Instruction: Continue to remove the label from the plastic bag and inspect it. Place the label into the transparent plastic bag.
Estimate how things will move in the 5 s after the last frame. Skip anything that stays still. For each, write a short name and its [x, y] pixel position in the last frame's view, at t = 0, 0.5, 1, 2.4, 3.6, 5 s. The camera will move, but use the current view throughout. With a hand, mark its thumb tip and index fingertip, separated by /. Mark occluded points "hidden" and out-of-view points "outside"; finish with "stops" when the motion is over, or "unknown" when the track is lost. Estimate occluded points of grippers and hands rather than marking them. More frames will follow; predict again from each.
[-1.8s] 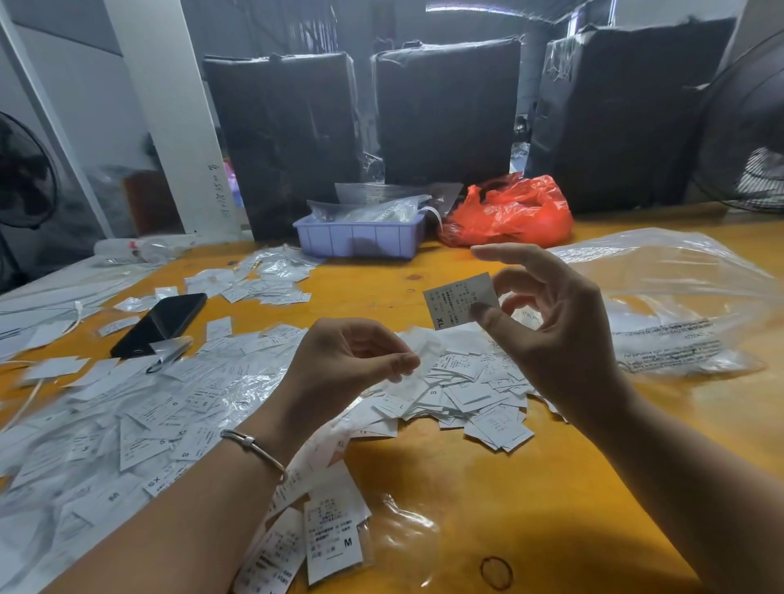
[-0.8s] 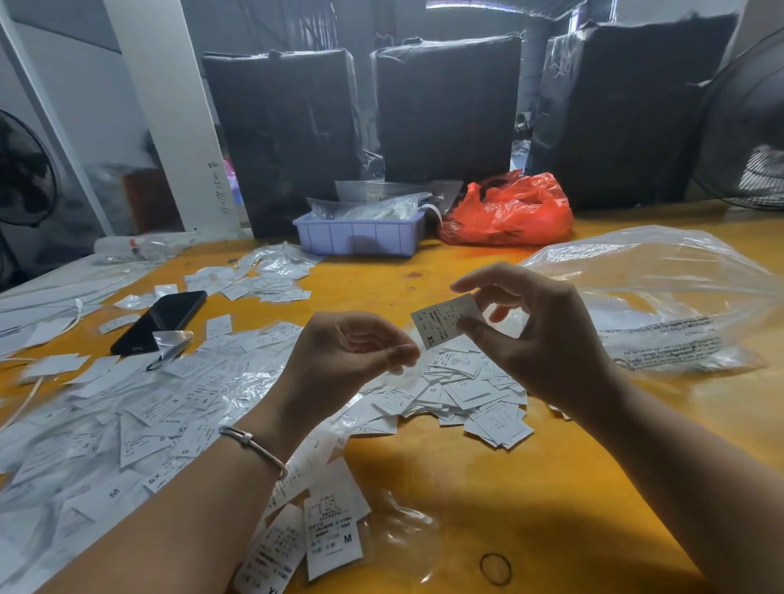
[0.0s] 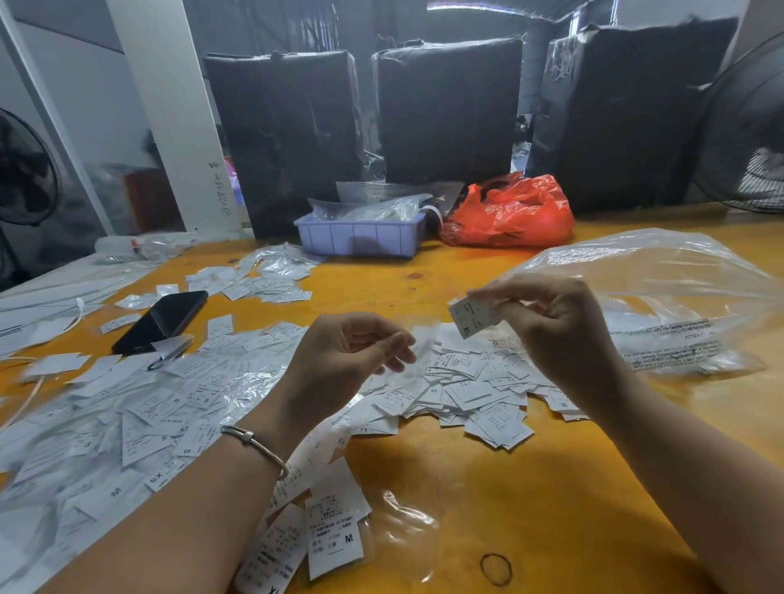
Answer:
white printed XL label: [475, 314] [449, 366] [449, 299] [422, 366] [335, 398] hidden
small clear plastic sleeve: [414, 349] [429, 377] [420, 365] [414, 373] [335, 399] hidden
left hand: [405, 340]/[412, 345] [431, 363]/[430, 359] [425, 363]/[419, 354] [424, 362]/[426, 354] [309, 358]/[322, 371] [364, 352]/[385, 359]
right hand: [496, 298]/[471, 278] [437, 351]/[438, 354] [457, 301]/[463, 238] [440, 347]/[436, 335] [585, 330]/[587, 327] [565, 291]/[580, 300]

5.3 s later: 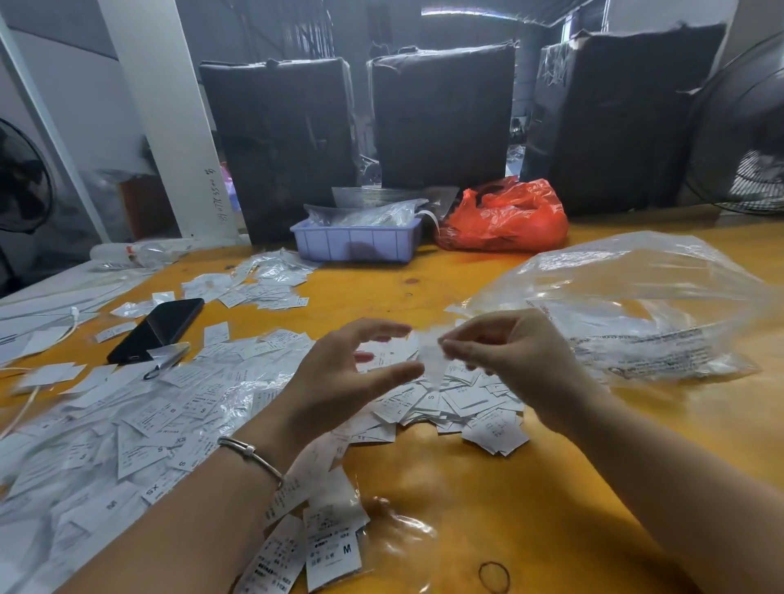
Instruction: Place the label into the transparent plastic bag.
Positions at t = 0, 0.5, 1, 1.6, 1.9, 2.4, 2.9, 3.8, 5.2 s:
small clear plastic sleeve: [431, 355] [394, 342] [387, 355] [395, 361] [399, 367] [407, 376] [405, 369] [415, 357] [420, 371]
white printed size label: hidden hidden hidden hidden hidden hidden [448, 383] [413, 379] [434, 334]
left hand: [425, 366]/[418, 331] [396, 351]/[399, 361] [382, 351]/[376, 349] [398, 364]/[396, 337] [407, 363]/[402, 359] [408, 376]/[404, 358] [407, 372]/[403, 355] [411, 356]/[408, 341] [420, 363]/[420, 359]
right hand: [443, 349]/[442, 344] [457, 331]/[461, 334] [449, 368]/[452, 366] [454, 361]/[457, 363] [465, 363]/[457, 362] [453, 380]/[440, 365] [449, 383]/[449, 375] [416, 361]/[417, 362] [456, 329]/[454, 323]

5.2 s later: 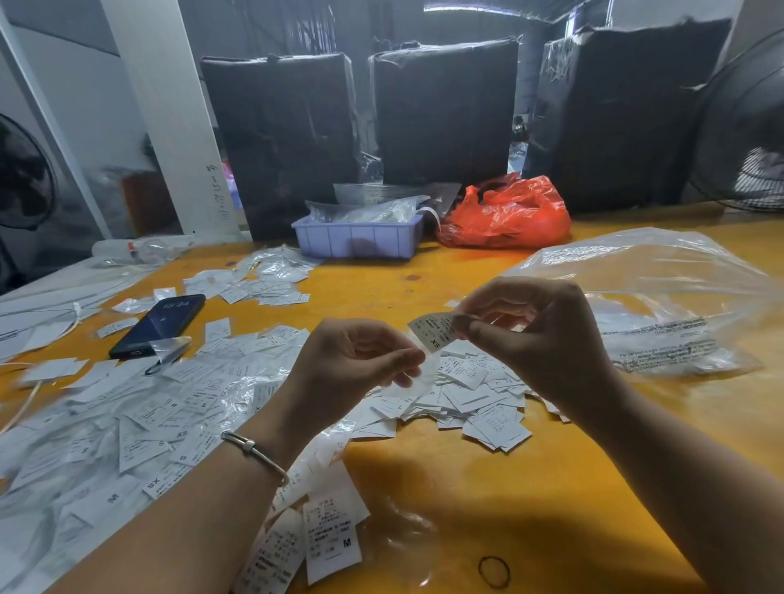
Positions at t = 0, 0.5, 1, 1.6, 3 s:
small clear plastic sleeve: [420, 366] [416, 375] [410, 377] [405, 389] [390, 326]
white printed size label: [435, 329] [432, 358] [419, 368] [407, 389] [390, 328]
left hand: [420, 358]/[421, 354] [427, 368]/[426, 368] [424, 361]/[423, 362] [422, 365]/[423, 362] [383, 294]/[390, 296]
right hand: [456, 324]/[454, 318] [447, 349]/[443, 345] [438, 353]/[430, 338] [430, 359]/[416, 357] [450, 336]/[442, 322]

